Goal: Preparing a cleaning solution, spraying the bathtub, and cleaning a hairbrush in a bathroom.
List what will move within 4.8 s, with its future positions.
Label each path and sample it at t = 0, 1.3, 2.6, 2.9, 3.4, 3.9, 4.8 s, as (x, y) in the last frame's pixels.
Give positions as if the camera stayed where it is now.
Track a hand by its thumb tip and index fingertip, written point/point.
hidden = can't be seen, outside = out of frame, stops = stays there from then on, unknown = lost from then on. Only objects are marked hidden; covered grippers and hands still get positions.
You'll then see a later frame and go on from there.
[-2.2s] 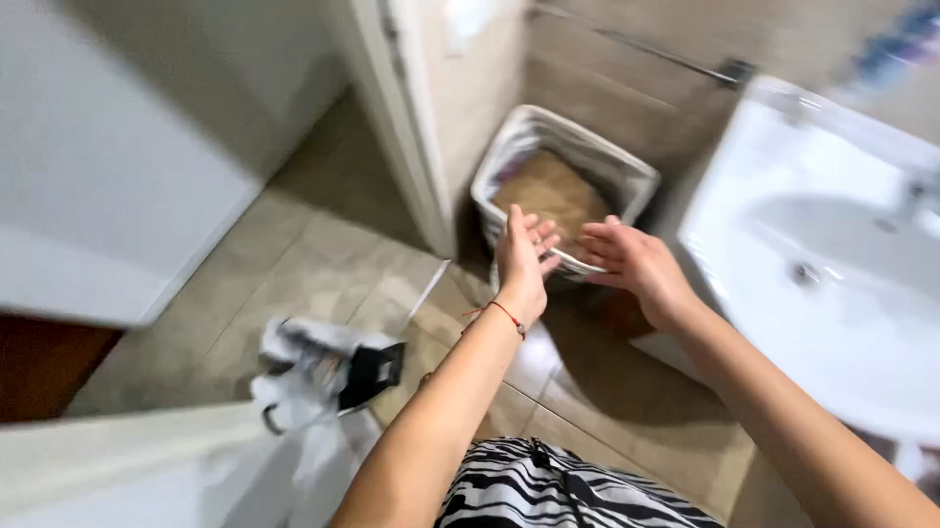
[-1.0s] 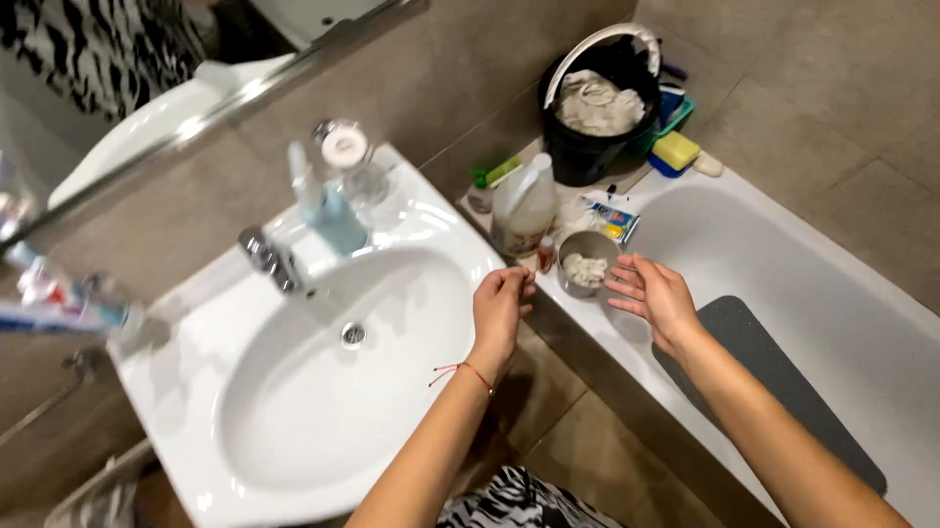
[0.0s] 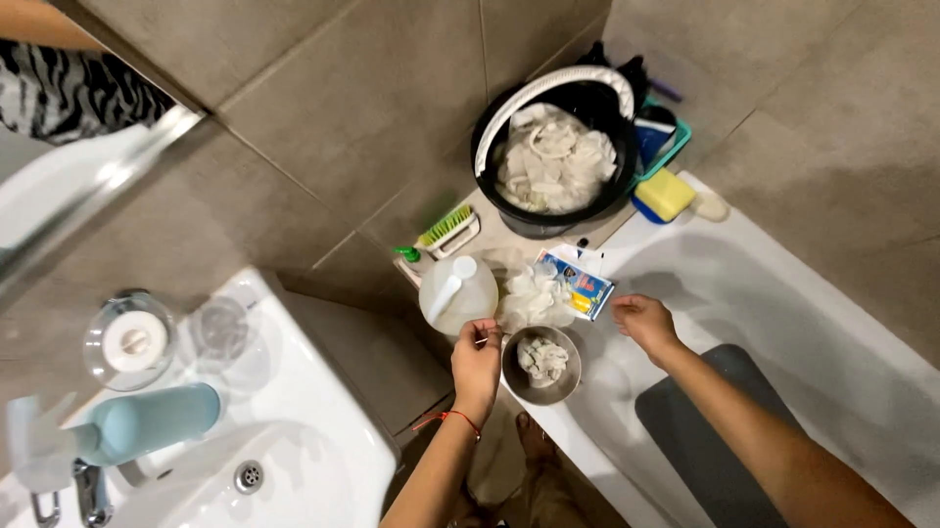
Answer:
blue and white cleaning product packets: (576, 283) (581, 278) (567, 287) (409, 389) outside outside hidden
left hand: (493, 329)/(492, 326) (529, 318)/(532, 316) (474, 370)/(466, 361) (343, 509)/(323, 462) outside outside outside
right hand: (615, 308)/(611, 304) (602, 296)/(605, 289) (619, 300)/(612, 287) (477, 371)/(468, 346) outside outside outside

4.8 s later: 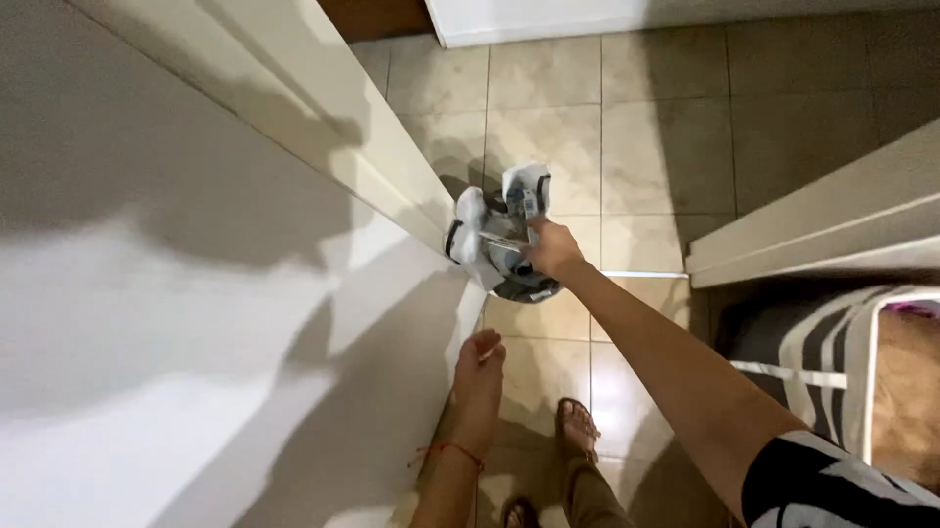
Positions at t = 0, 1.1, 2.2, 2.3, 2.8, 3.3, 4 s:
left hand: (498, 346)/(494, 335) outside outside outside outside outside outside
right hand: (523, 251)/(530, 222) outside outside outside outside outside outside

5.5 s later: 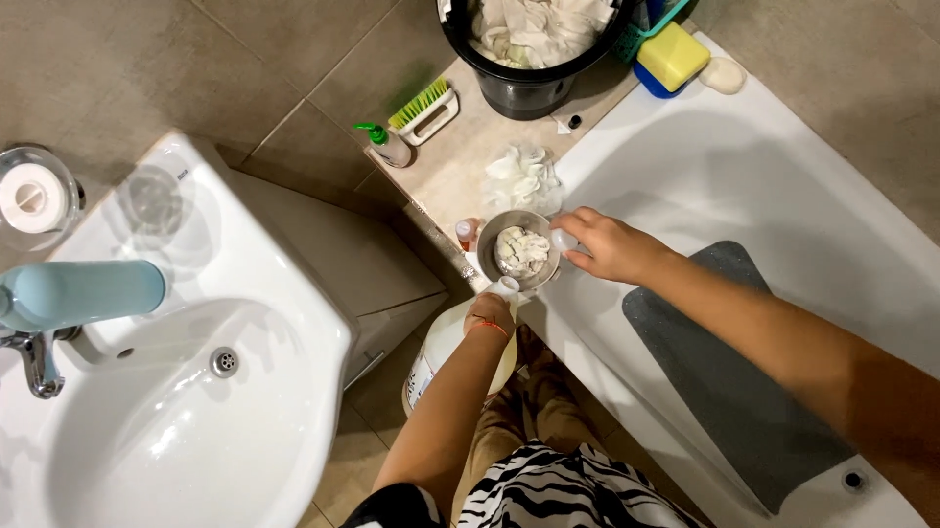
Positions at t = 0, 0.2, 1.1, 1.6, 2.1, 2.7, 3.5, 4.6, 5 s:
large translucent plastic jug: (458, 356) (456, 359) (453, 362) (464, 356) (461, 376) (437, 426) (443, 360) (438, 376) (442, 375)
white jug cap: (562, 241) (563, 238) (561, 235) (554, 241) (485, 337) (461, 307) hidden hidden hidden
left hand: (502, 316)/(499, 308) (505, 317)/(502, 309) (510, 320)/(506, 317) (500, 322)/(495, 322) (488, 352)/(465, 357) (485, 365)/(461, 374) (494, 318)/(494, 315) stops
right hand: (567, 257)/(552, 225) (567, 256)/(550, 224) (564, 254)/(550, 220) (558, 258)/(544, 225) (497, 352)/(466, 333) (500, 316)/(445, 315) (495, 311)/(478, 316) (479, 328)/(466, 341) (496, 325)/(479, 332)

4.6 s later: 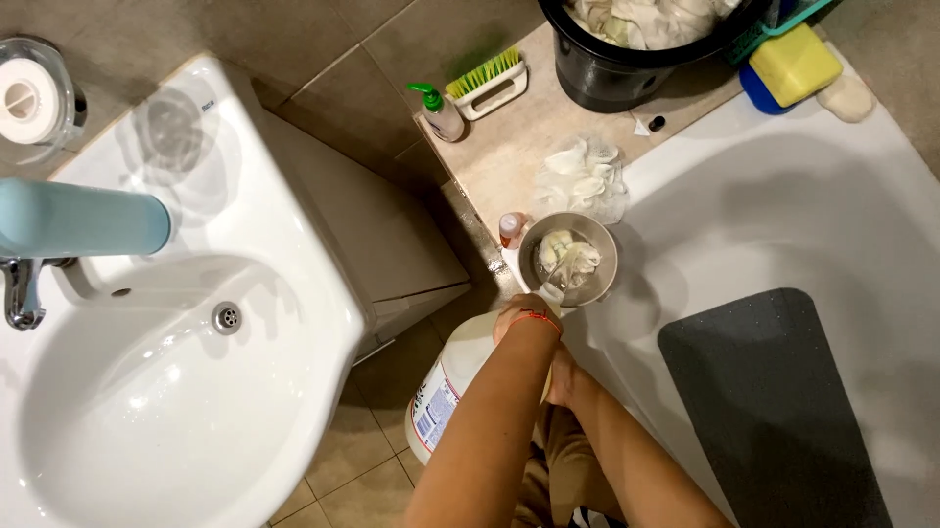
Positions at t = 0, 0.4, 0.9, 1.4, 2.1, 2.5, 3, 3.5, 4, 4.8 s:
large translucent plastic jug: (473, 375) (477, 370) (504, 350) (485, 391) outside outside outside outside outside outside
white jug cap: hidden hidden hidden (448, 452) outside outside outside outside outside outside
left hand: (552, 335)/(534, 320) (546, 329)/(539, 323) (539, 351)/(503, 355) (497, 408)/(467, 415) outside outside outside outside outside outside
right hand: (525, 328)/(506, 339) (542, 328)/(520, 331) (553, 284)/(535, 290) (508, 422)/(437, 424) outside outside outside outside outside outside

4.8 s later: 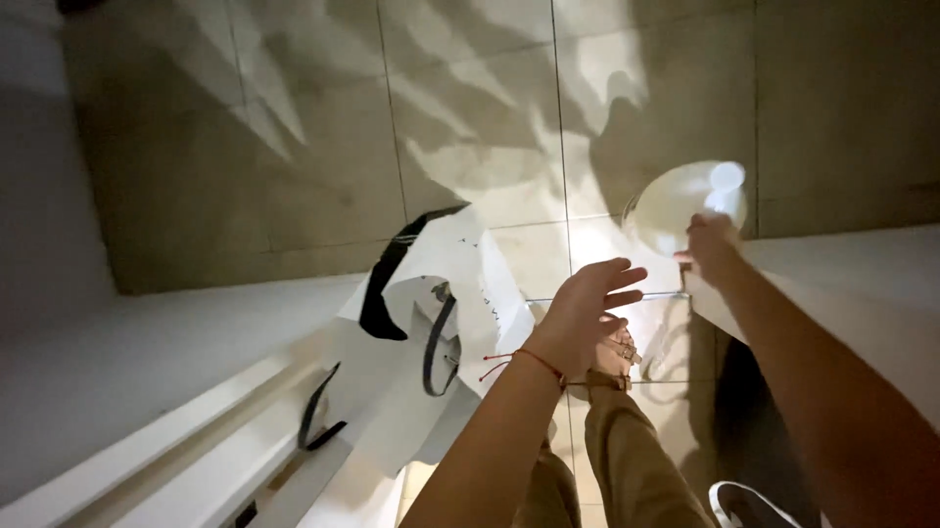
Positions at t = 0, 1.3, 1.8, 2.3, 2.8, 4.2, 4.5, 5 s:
large translucent plastic jug: (684, 208) (694, 159) (694, 159) (694, 159) hidden hidden hidden hidden
white jug cap: (726, 177) (800, 127) hidden hidden hidden hidden hidden hidden
left hand: (612, 265)/(628, 264) (682, 280)/(693, 273) outside outside outside outside outside outside
right hand: (685, 234)/(690, 236) (773, 240)/(737, 224) outside outside outside outside outside outside

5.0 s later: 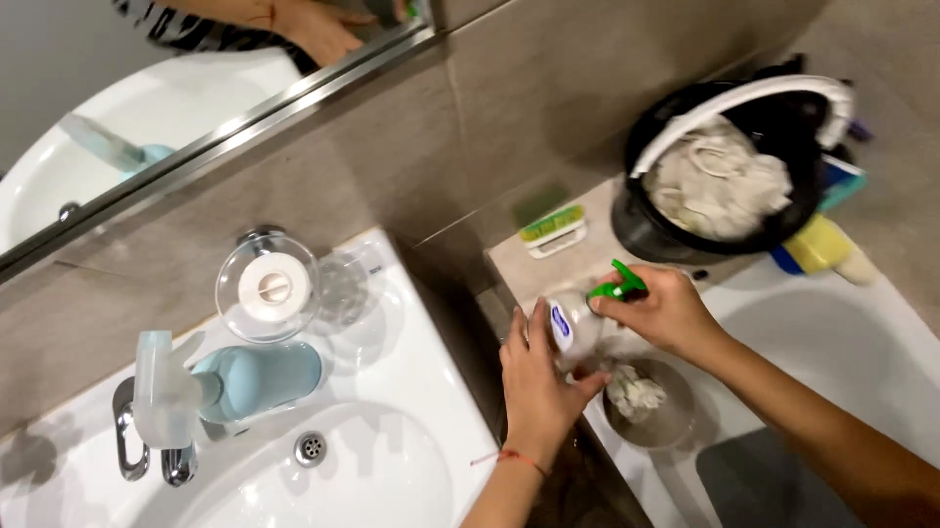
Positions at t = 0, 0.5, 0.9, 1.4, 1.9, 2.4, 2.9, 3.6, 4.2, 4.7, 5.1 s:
small clear soap bottle: (573, 326) (659, 519) outside (745, 513) (731, 497) (698, 482) (695, 480) (696, 480) (696, 477) (703, 483) (704, 485)
green soap pump: (621, 285) (745, 495) outside (832, 501) (883, 508) (871, 495) (851, 481) (855, 489) (859, 488) (865, 492) (866, 495)
left hand: (598, 375)/(537, 304) outside/(643, 429) outside/(679, 426) outside/(687, 424) outside/(676, 422) outside/(639, 416) (660, 527)/(640, 406) (658, 525)/(643, 406) (659, 524)/(637, 410) outside/(638, 414) (662, 527)/(632, 432)
right hand: (598, 304)/(602, 294) (698, 473)/(689, 426) (764, 483)/(757, 455) (776, 449)/(766, 435) (824, 484)/(811, 458) (812, 474)/(796, 444) (795, 465)/(784, 436) (798, 471)/(787, 443) (799, 472)/(788, 442) stops

